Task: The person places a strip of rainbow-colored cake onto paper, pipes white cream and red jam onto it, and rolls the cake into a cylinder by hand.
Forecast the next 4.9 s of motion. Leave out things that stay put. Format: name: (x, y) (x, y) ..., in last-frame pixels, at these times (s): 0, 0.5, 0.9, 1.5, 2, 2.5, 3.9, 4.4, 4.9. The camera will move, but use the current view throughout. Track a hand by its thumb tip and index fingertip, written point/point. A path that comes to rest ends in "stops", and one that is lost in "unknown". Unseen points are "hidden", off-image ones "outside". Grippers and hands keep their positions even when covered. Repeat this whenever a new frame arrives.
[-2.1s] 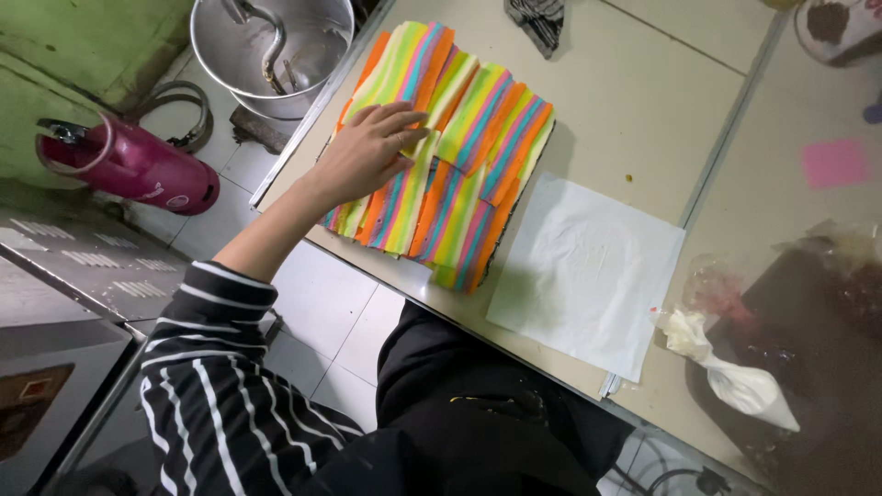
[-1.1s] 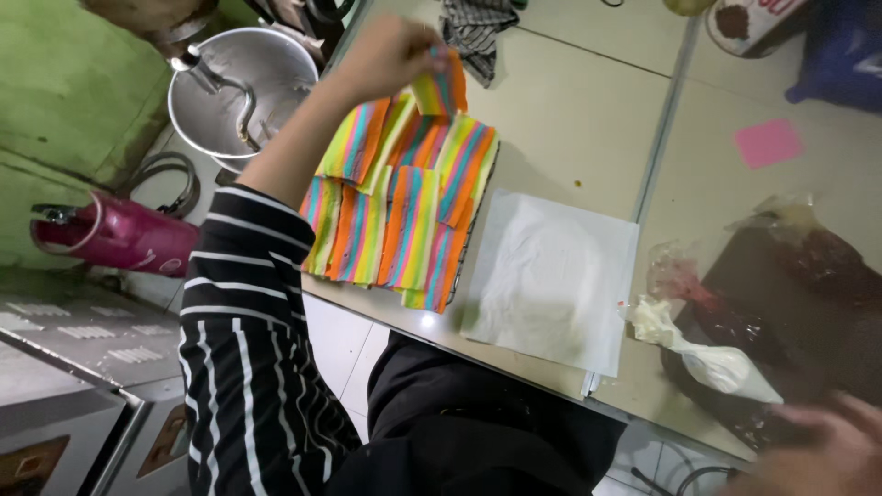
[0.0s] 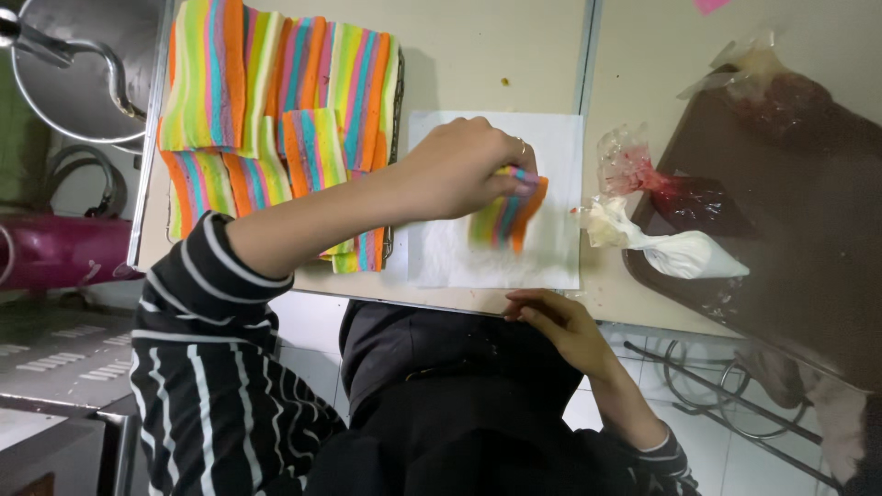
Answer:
rainbow cake strip: (507, 211) (502, 213) (520, 126) (506, 203) stops
white cream piping bag: (678, 252) (678, 252) (678, 252) (663, 233) (706, 276) (572, 258) (567, 238) (598, 232) (645, 228)
left hand: (525, 192)/(525, 179) (516, 168)/(519, 159) (525, 181)/(534, 180) (495, 274)/(495, 233) (472, 258)/(469, 226) (433, 250)/(443, 245) (432, 245)/(440, 238) (434, 241)/(441, 238) (438, 242)/(450, 238)
right hand: (519, 312)/(507, 296) (528, 325)/(515, 308) (554, 315)/(546, 298) (689, 236)/(684, 244) (779, 282)/(745, 269) (642, 249)/(583, 271) (648, 223)/(586, 257) (706, 239)/(633, 252) (621, 259)/(665, 236)

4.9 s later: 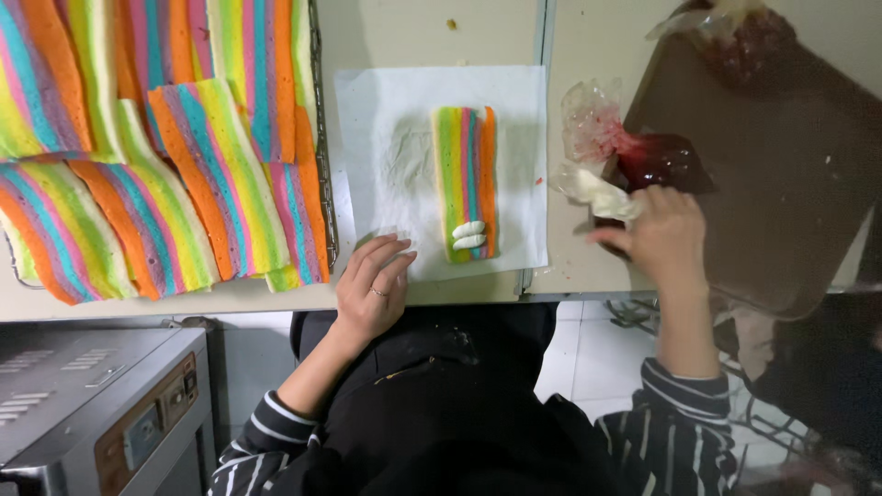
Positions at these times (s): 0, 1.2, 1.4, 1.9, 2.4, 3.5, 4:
white cream piping bag: (620, 204) (651, 218) stops
red jam piping bag: (656, 158) (648, 263) (646, 293) (554, 262) (559, 259) (681, 137) (662, 153)
left hand: (400, 259)/(415, 252) (381, 365)/(392, 351) (387, 307)/(391, 301) (386, 289)/(398, 282) (392, 280)/(397, 275) (469, 268)/(453, 247) (471, 246)/(461, 242)
right hand: (594, 237)/(638, 209) outside/(801, 327) (773, 318)/(696, 333) (639, 264)/(572, 289) (654, 255)/(588, 282) (658, 155)/(682, 126) (481, 252)/(490, 249)

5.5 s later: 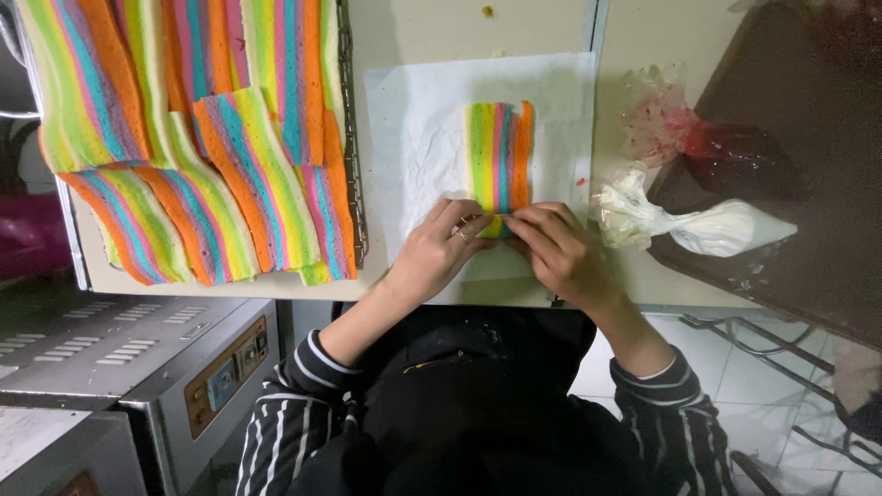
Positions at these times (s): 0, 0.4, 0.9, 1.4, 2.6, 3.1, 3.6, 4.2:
rainbow cake strip: (499, 168) (495, 167) (497, 166) (494, 166) (496, 158) (498, 148) (499, 140) (515, 119)
left hand: (488, 232)/(489, 217) (485, 236)/(485, 210) (490, 233)/(490, 212) (488, 226)/(488, 206) (491, 205)/(490, 176) (496, 187)/(492, 160) (490, 173)/(493, 137) (507, 148)/(510, 111)
right hand: (509, 230)/(506, 221) (523, 229)/(505, 214) (505, 232)/(501, 210) (526, 225)/(506, 204) (528, 208)/(511, 176) (518, 188)/(506, 156) (536, 174)/(511, 141) (539, 132)/(532, 97)

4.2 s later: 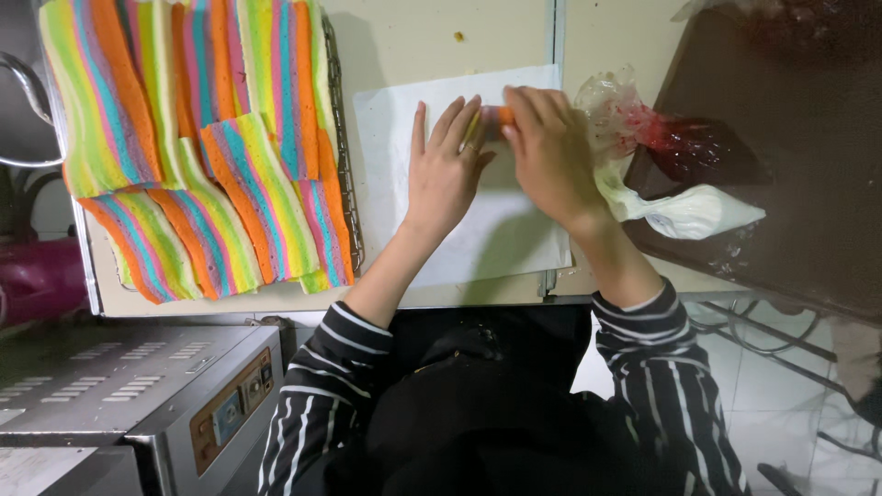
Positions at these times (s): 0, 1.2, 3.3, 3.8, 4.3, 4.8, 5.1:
rainbow cake strip: (493, 124) (745, 282) hidden hidden hidden hidden hidden
rainbow cake strip: (101, 94) hidden (99, 89) (65, 84) (453, 119) (495, 192) (495, 190)
white cream piping bag: (692, 212) (692, 212) (692, 212) (692, 212) (692, 212) (681, 214) (651, 198)
left hand: (488, 150)/(486, 115) (598, 247)/(601, 230) outside/(4, 93) outside (418, 136)/(422, 113) (461, 285)/(492, 250) (430, 269)/(440, 251)
right hand: (513, 129)/(504, 99) (780, 289)/(773, 255) (690, 268)/(694, 239) (610, 286)/(609, 260) (599, 289)/(600, 272) (686, 261)/(687, 238) (653, 216)/(651, 195)

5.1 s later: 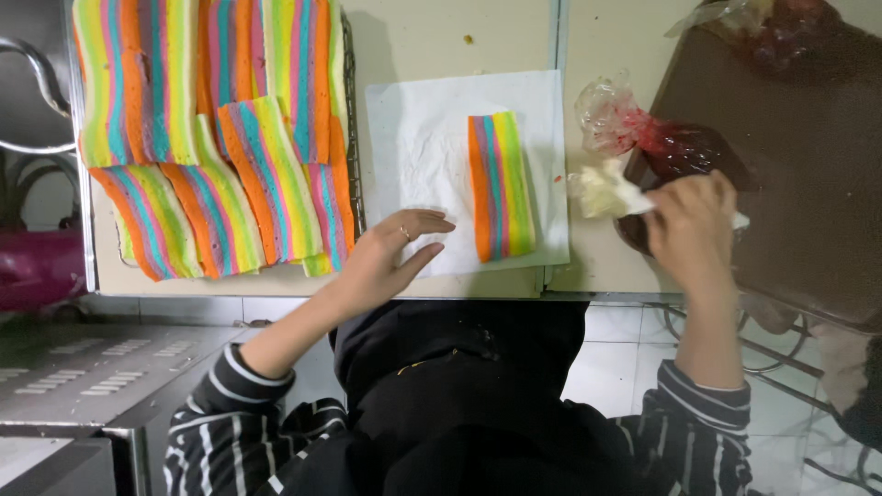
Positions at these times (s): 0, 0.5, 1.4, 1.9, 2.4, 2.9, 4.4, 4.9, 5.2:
white cream piping bag: (648, 203) (678, 241) (595, 256) (573, 242) (741, 255) (690, 211) stops
red jam piping bag: (682, 149) (682, 149) (682, 149) (682, 149) (682, 149) (682, 149) (586, 240) (603, 237) (672, 243)
left hand: (441, 246)/(451, 229) (462, 254)/(466, 241) (450, 245)/(457, 239) (453, 244)/(458, 237) (455, 245)/(458, 238) (456, 246)/(462, 240) (447, 246)/(451, 239) (453, 242)/(450, 238) (470, 257)/(466, 238)
right hand: (651, 212)/(650, 192) (755, 232)/(742, 203) (657, 223)/(591, 239) (637, 208)/(572, 225) (813, 246)/(728, 224) (686, 149)/(691, 115) (688, 206)/(613, 259) (708, 202)/(635, 256) (843, 249)/(719, 273)

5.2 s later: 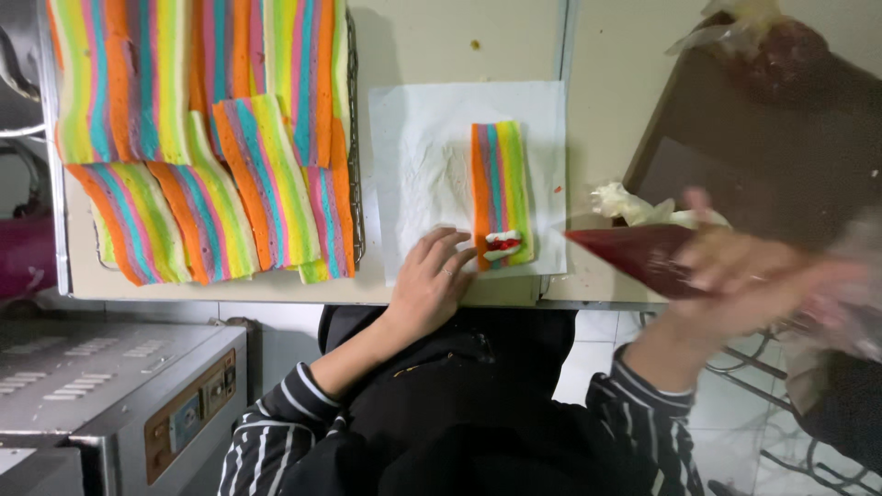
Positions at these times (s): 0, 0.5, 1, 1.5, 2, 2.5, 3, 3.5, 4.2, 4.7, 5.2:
rainbow cake strip: (502, 194) (502, 194) (502, 194) (500, 192) (499, 188) (499, 178) (499, 180) (500, 180) (498, 175) stops
red jam piping bag: (675, 259) (751, 146) (693, 177) stops
left hand: (475, 266)/(473, 247) (494, 278)/(485, 230) (492, 283)/(466, 242) (491, 280)/(477, 265) (494, 267)/(492, 264) (498, 241)/(493, 232) (504, 242)/(497, 219) (494, 242)/(495, 220) (485, 231)/(492, 218) (486, 228)/(492, 211) (488, 223)/(492, 205)
right hand: (845, 275)/(730, 295) (758, 120)/(740, 144) (549, 262)/(559, 259) (520, 275)/(534, 254) (521, 267)/(530, 261) (530, 235)/(534, 226) (525, 242)/(522, 236) (513, 234)/(510, 228) (516, 229)/(503, 220) (512, 231)/(499, 217) (516, 235)/(501, 226)

